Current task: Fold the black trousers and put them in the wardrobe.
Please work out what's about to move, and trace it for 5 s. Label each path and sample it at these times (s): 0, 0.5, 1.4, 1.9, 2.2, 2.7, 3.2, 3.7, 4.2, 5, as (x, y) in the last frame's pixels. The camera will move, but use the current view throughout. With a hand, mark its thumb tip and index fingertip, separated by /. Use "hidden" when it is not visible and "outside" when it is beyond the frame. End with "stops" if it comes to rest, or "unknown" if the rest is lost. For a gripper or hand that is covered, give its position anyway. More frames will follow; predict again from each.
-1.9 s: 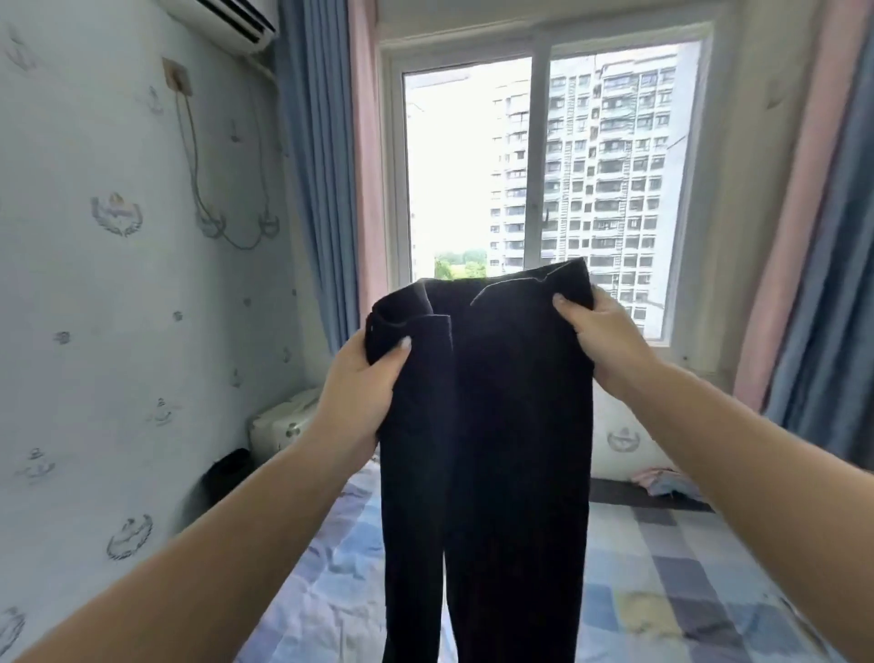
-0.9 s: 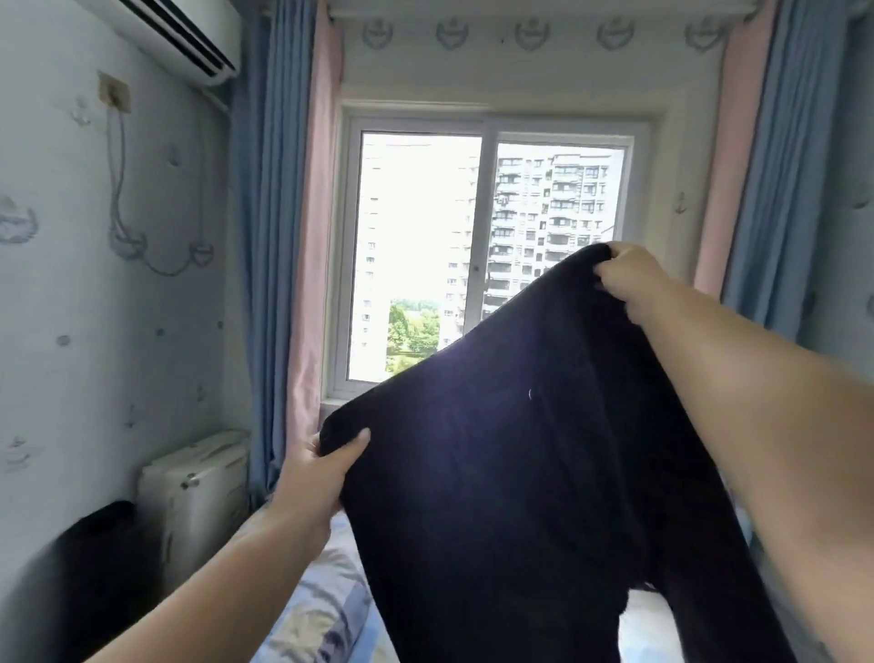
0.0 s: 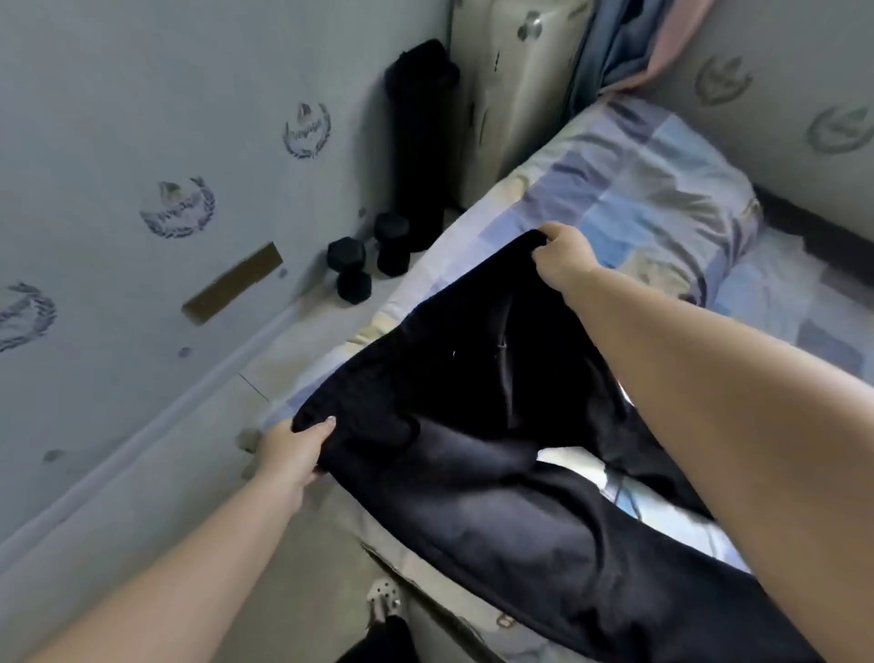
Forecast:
black trousers: (512, 458) (463, 470) (463, 449) (488, 452) (493, 450) (529, 435) (529, 435) (653, 475) (742, 520) (835, 515)
left hand: (333, 417)/(331, 415) (319, 423)/(313, 404) (383, 368)/(398, 357) (407, 368)/(401, 368) (413, 369)/(406, 365) (402, 367)/(393, 345) (615, 487)/(627, 483) (816, 595)/(830, 594) outside outside
right hand: (545, 252)/(524, 244) (429, 351)/(430, 335) (456, 369)/(453, 359) (435, 401)/(435, 384) (435, 408)/(437, 390) (473, 406)/(476, 386) (730, 556)/(728, 539) outside/(871, 604) outside outside

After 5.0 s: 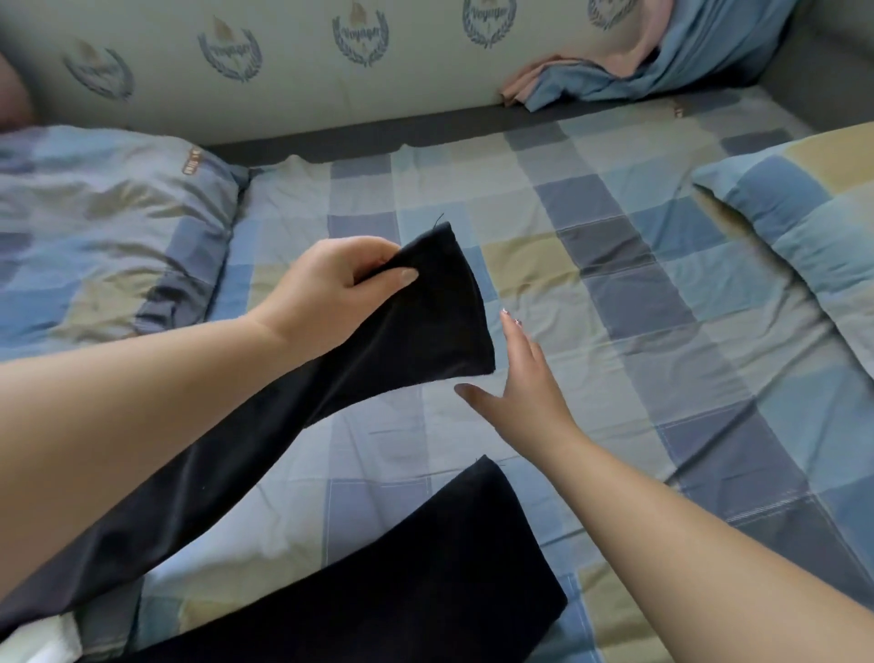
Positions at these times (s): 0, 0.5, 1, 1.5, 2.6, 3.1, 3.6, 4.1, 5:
black trousers: (259, 437) (304, 416) (320, 493) (359, 529) (163, 641) (163, 641) (132, 658) (112, 554) (193, 535)
left hand: (411, 268)/(420, 276) (384, 206)/(376, 214) (440, 469)/(450, 452) (464, 510)/(456, 512) outside outside outside outside outside
right hand: (454, 380)/(500, 308) (506, 356)/(506, 372) (530, 496)/(530, 491) (577, 626)/(579, 632) outside outside outside outside outside

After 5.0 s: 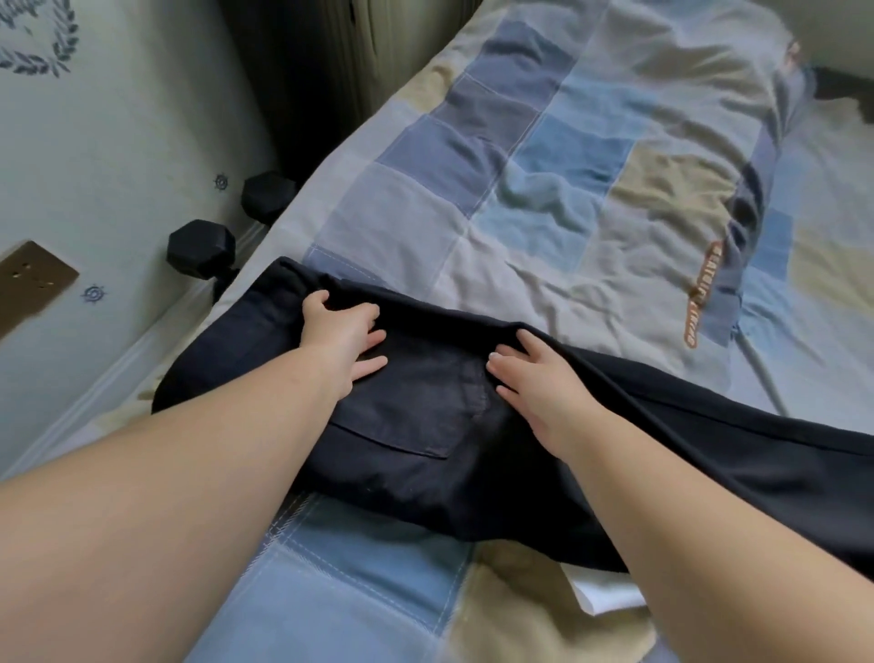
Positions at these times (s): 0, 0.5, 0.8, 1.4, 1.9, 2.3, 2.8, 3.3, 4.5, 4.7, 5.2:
black trousers: (533, 437) (573, 439) (573, 439) (630, 491) (676, 511) (776, 496) (689, 475) (705, 485) (744, 463) (759, 459) (866, 608)
left hand: (377, 310)/(326, 288) (671, 489)/(669, 465) outside outside outside outside outside outside outside outside outside
right hand: (490, 359)/(514, 332) (856, 577)/(825, 533) outside outside outside outside outside outside outside outside outside

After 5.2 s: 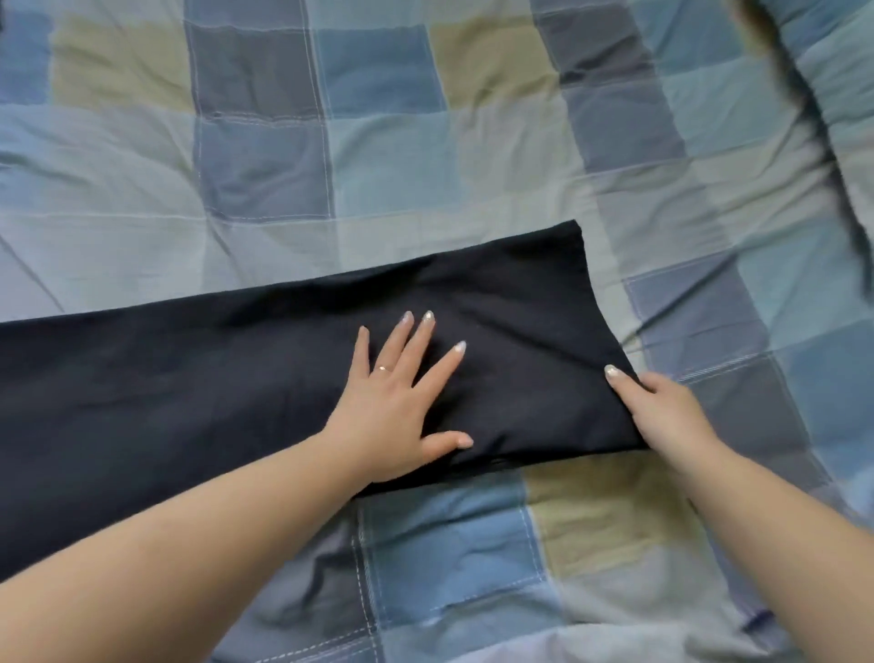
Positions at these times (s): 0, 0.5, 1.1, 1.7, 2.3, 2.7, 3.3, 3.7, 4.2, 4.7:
black trousers: (300, 383) (373, 348) (376, 416) outside outside outside outside outside outside outside
left hand: (472, 435)/(459, 339) (652, 364)/(621, 303) (497, 281)/(517, 242) outside outside outside outside outside outside/(5, 365) outside/(4, 305)
right hand: (604, 363)/(607, 394) (605, 434)/(618, 388) (511, 431)/(525, 404) unknown

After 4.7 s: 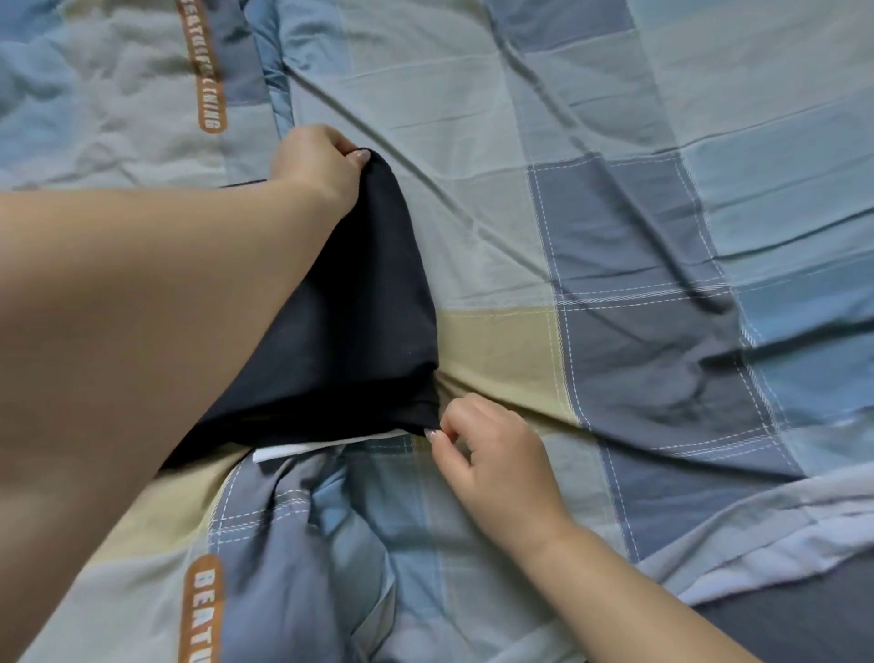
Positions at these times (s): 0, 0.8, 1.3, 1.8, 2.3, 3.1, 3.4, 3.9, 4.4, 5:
black trousers: (300, 335) (201, 327) (198, 337) (156, 340) outside outside outside outside outside outside
left hand: (357, 145)/(352, 157) (396, 439)/(407, 381) (425, 446)/(422, 423) (431, 451)/(386, 339) outside outside outside (20, 218)/(20, 227) (3, 412)/(26, 352) outside
right hand: (434, 431)/(452, 445) (432, 353)/(448, 357) (464, 416)/(459, 409) (400, 333)/(394, 324) outside outside (13, 482)/(1, 450) (96, 492)/(90, 491) (11, 398)/(18, 333) (110, 375)/(158, 336)

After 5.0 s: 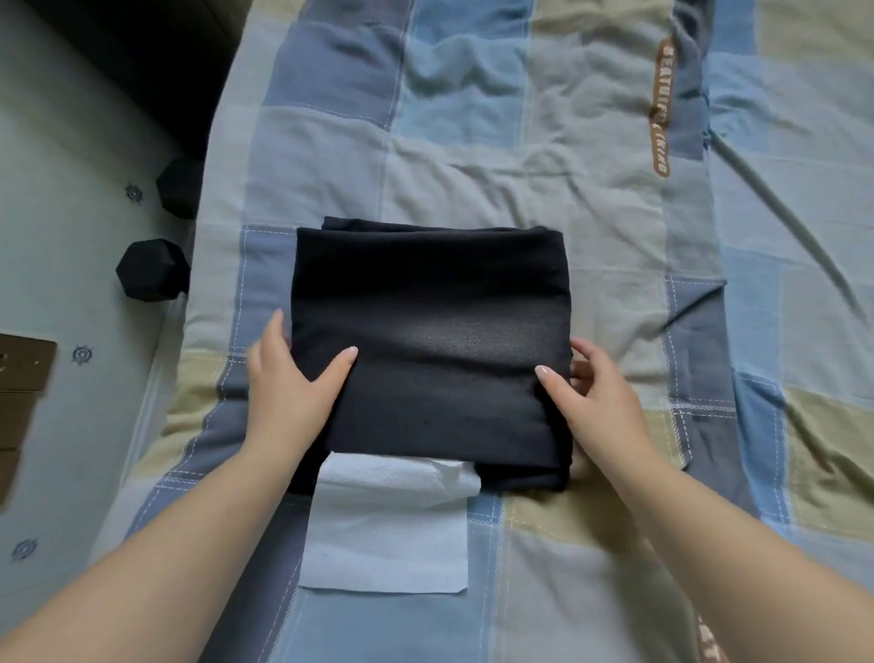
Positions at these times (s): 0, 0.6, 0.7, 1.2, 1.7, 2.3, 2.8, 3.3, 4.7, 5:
black trousers: (432, 355) (873, 228) hidden hidden hidden hidden hidden hidden hidden hidden
left hand: (352, 349)/(302, 317) (610, 190)/(527, 176) unknown
right hand: (537, 365)/(560, 339) outside unknown

